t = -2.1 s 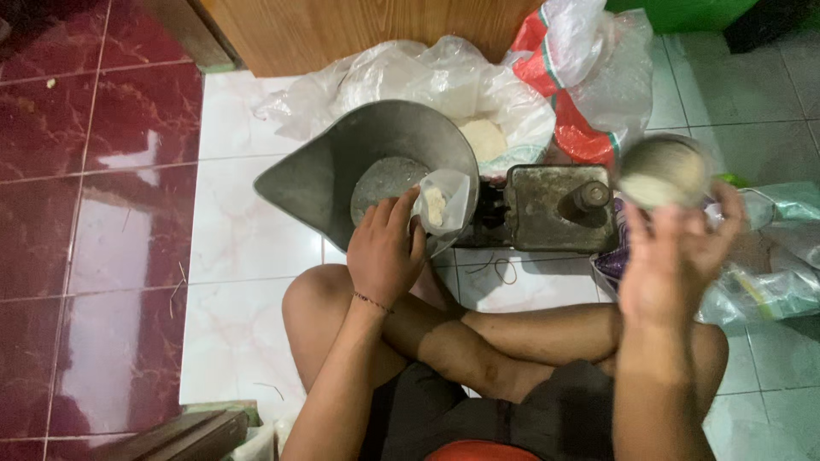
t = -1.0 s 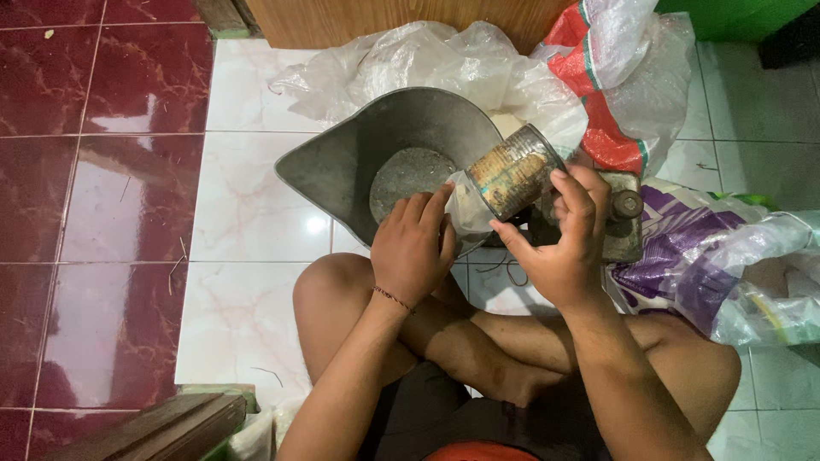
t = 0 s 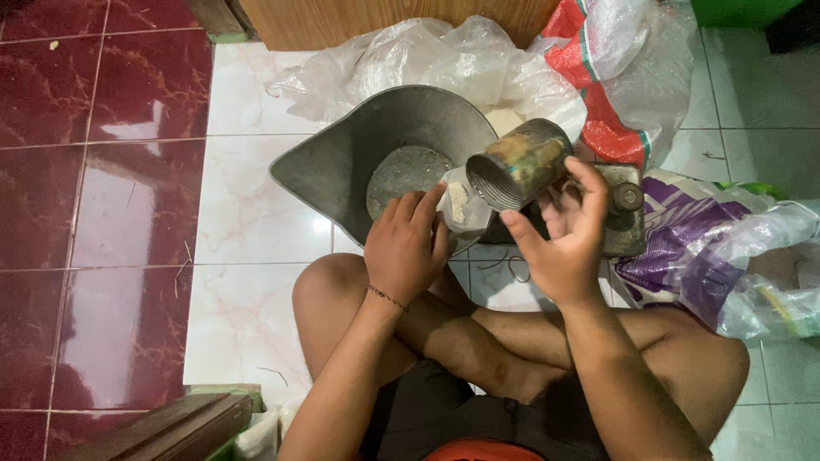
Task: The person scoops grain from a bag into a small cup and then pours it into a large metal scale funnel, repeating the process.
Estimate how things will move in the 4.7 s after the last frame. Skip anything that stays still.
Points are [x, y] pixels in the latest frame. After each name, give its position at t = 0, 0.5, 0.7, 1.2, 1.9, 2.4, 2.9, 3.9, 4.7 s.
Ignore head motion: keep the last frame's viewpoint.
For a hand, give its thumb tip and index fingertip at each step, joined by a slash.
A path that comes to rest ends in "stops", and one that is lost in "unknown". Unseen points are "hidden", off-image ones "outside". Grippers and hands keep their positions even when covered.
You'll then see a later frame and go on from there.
rusty tin can: [519, 164] [793, 264] outside hidden hidden [768, 269] outside [509, 158] [508, 164]
small clear plastic bag of grain: [463, 202] [480, 196] [480, 198] [480, 198] [479, 198] [478, 200] [476, 199] [456, 204] [457, 202]
left hand: [436, 219]/[441, 187] [436, 237]/[453, 224] [439, 237]/[457, 225] [443, 236]/[456, 226] [440, 239]/[454, 226] [437, 239]/[452, 229] [441, 238]/[450, 228] stops
right hand: [503, 213]/[566, 166] [817, 299]/outside outside [743, 252]/[764, 254] [718, 256]/[724, 248] [785, 258]/[799, 261] outside [489, 212]/[544, 158] [490, 215]/[537, 176]

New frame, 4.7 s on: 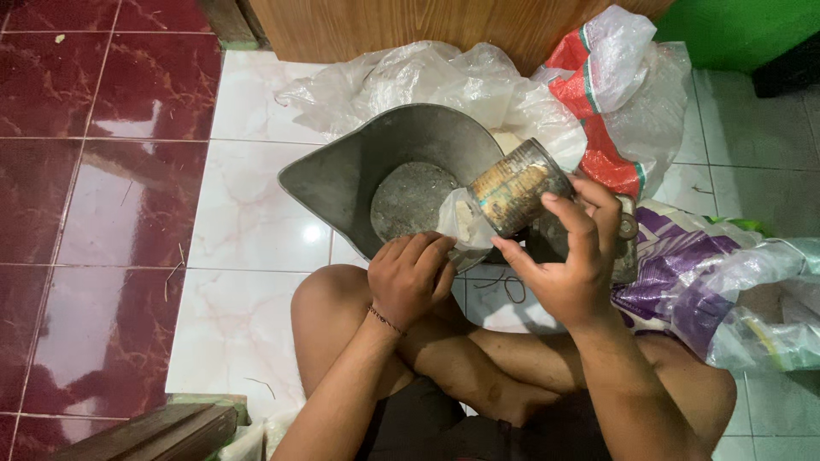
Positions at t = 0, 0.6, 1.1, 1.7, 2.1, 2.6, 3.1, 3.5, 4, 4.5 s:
rusty tin can: [520, 187] [765, 288] [759, 309] hidden hidden hidden hidden hidden hidden hidden
small clear plastic bag of grain: [465, 220] [479, 221] [484, 225] [479, 222] [480, 222] [482, 222] [481, 222] [480, 222] [480, 222] [492, 221]
left hand: [443, 251]/[451, 242] [445, 255]/[453, 248] [448, 263]/[454, 255] [448, 262]/[447, 252] [447, 262]/[449, 254] [449, 260]/[451, 252] [453, 261]/[448, 251] [452, 260]/[449, 250] [450, 259]/[448, 252] [456, 263]/[464, 253]
right hand: [499, 234]/[549, 200] [801, 311]/[800, 308] [764, 315]/[796, 321] [720, 285]/[732, 279] [728, 268]/[718, 285] [702, 292]/[708, 278] [713, 294]/[714, 288] [704, 302]/[709, 294] [705, 294]/[710, 283] [712, 286]/[703, 287]

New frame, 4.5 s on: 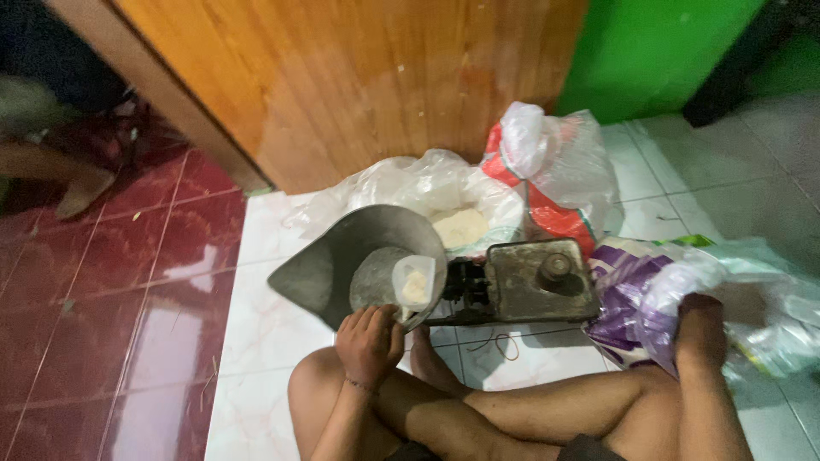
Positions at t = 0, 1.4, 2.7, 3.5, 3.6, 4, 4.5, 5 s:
small clear plastic bag of grain: [414, 283] [412, 278] [432, 281] [407, 282] [411, 282] [409, 281] [408, 279] [413, 275]
left hand: [391, 323]/[395, 312] [413, 279]/[388, 256] [444, 274]/[437, 265] [428, 313]/[407, 289] [436, 309]/[404, 301] [417, 306]/[406, 314] [412, 312]/[415, 315] [454, 284]/[421, 297]
right hand: [695, 309]/[689, 312] [671, 305]/[676, 300] [675, 297]/[680, 300] [673, 292]/[679, 303] [671, 291]/[677, 299] [677, 298]/[677, 306] [678, 307]/[681, 314] [690, 314]/[687, 324]

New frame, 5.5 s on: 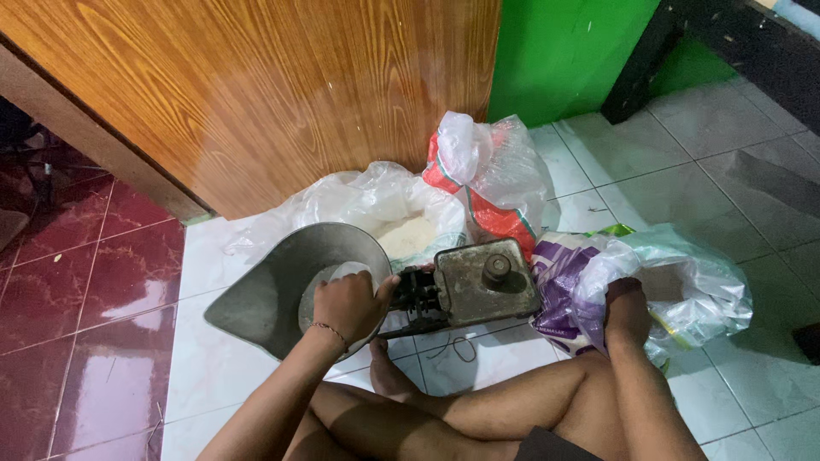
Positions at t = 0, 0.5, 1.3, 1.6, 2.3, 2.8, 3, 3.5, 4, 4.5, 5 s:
rusty tin can: hidden hidden hidden hidden hidden [630, 288] [632, 292] [622, 295] [408, 269] [359, 269] [347, 273]
small clear plastic bag of grain: [351, 275] [355, 279] [359, 293] [360, 296] [355, 300] [354, 301] [353, 299] [346, 298] [339, 300] [335, 302] [332, 305]
left hand: [398, 280]/[367, 295] [383, 289]/[371, 299] [383, 315]/[365, 327] [386, 319]/[367, 325] [338, 337]/[332, 323] stops
right hand: [623, 287]/[618, 303] [621, 291]/[618, 301] [619, 289]/[617, 301] [623, 286]/[620, 294] [618, 289]/[616, 295] [617, 288]/[633, 275] [642, 285]/[652, 283] [636, 319]/[646, 310] [411, 301]/[442, 257] [362, 311]/[375, 266] [359, 308]/[355, 280]

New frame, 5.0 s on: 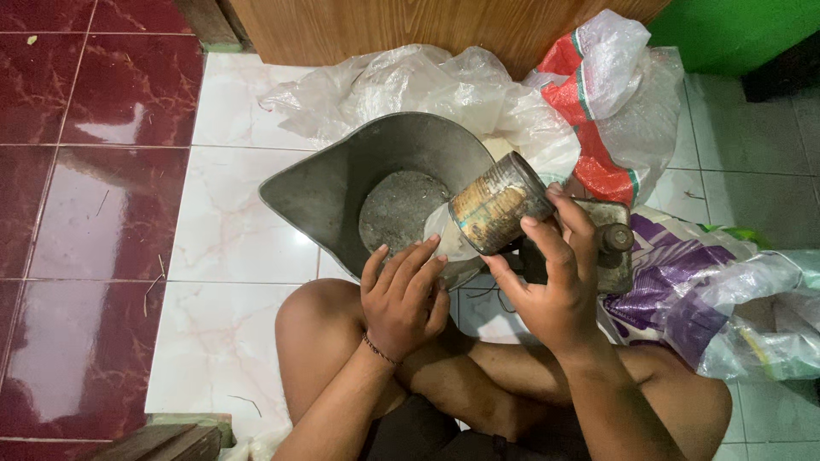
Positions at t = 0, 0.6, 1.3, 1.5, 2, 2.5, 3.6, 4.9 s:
rusty tin can: [501, 204] [791, 323] hidden hidden hidden [729, 302] [603, 243] [512, 201]
small clear plastic bag of grain: [448, 233] [467, 229] [487, 236] [488, 238] [491, 239] [488, 240] [470, 229] [455, 230]
left hand: [439, 278]/[447, 257] [439, 283]/[449, 262] [451, 286]/[461, 263] [450, 289]/[464, 263] [451, 288]/[466, 266] [449, 286]/[464, 264] [447, 279]/[455, 247] [440, 276]/[443, 247]
right hand: [489, 250]/[528, 221] [811, 353]/outside [718, 302]/[735, 294] [699, 302]/[726, 288] [698, 305]/[703, 294] [722, 296]/[734, 290] [610, 273]/[664, 236] [496, 250]/[545, 220]

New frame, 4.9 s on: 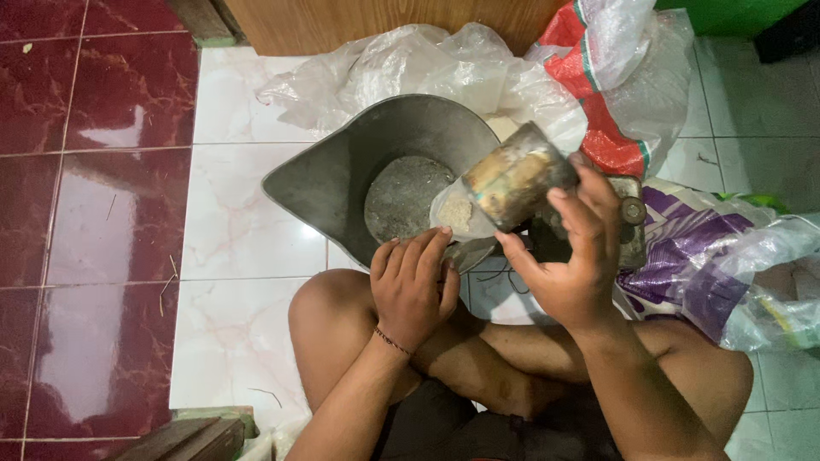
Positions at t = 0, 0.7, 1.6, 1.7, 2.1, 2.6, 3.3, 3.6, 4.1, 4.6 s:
rusty tin can: [518, 177] outside hidden hidden hidden hidden hidden [770, 270] outside [662, 195]
small clear plastic bag of grain: [460, 211] [482, 208] [488, 213] [487, 213] [487, 214] [486, 212] [486, 214] [484, 214] [481, 212] [473, 213]
left hand: [448, 259]/[449, 229] [458, 262]/[462, 235] [459, 269]/[475, 256] [461, 270]/[474, 256] [457, 271]/[471, 258] [455, 271]/[471, 258] [456, 271]/[472, 260] [457, 268]/[470, 259] [461, 267]/[468, 257] [459, 266]/[462, 258]
right hand: [503, 229]/[553, 194] outside [750, 252]/[798, 235] [748, 254]/[795, 238] [742, 257]/[780, 242] [734, 257]/[764, 243] [730, 257]/[746, 244] [750, 262]/[766, 252] outside [697, 233]/[735, 189]

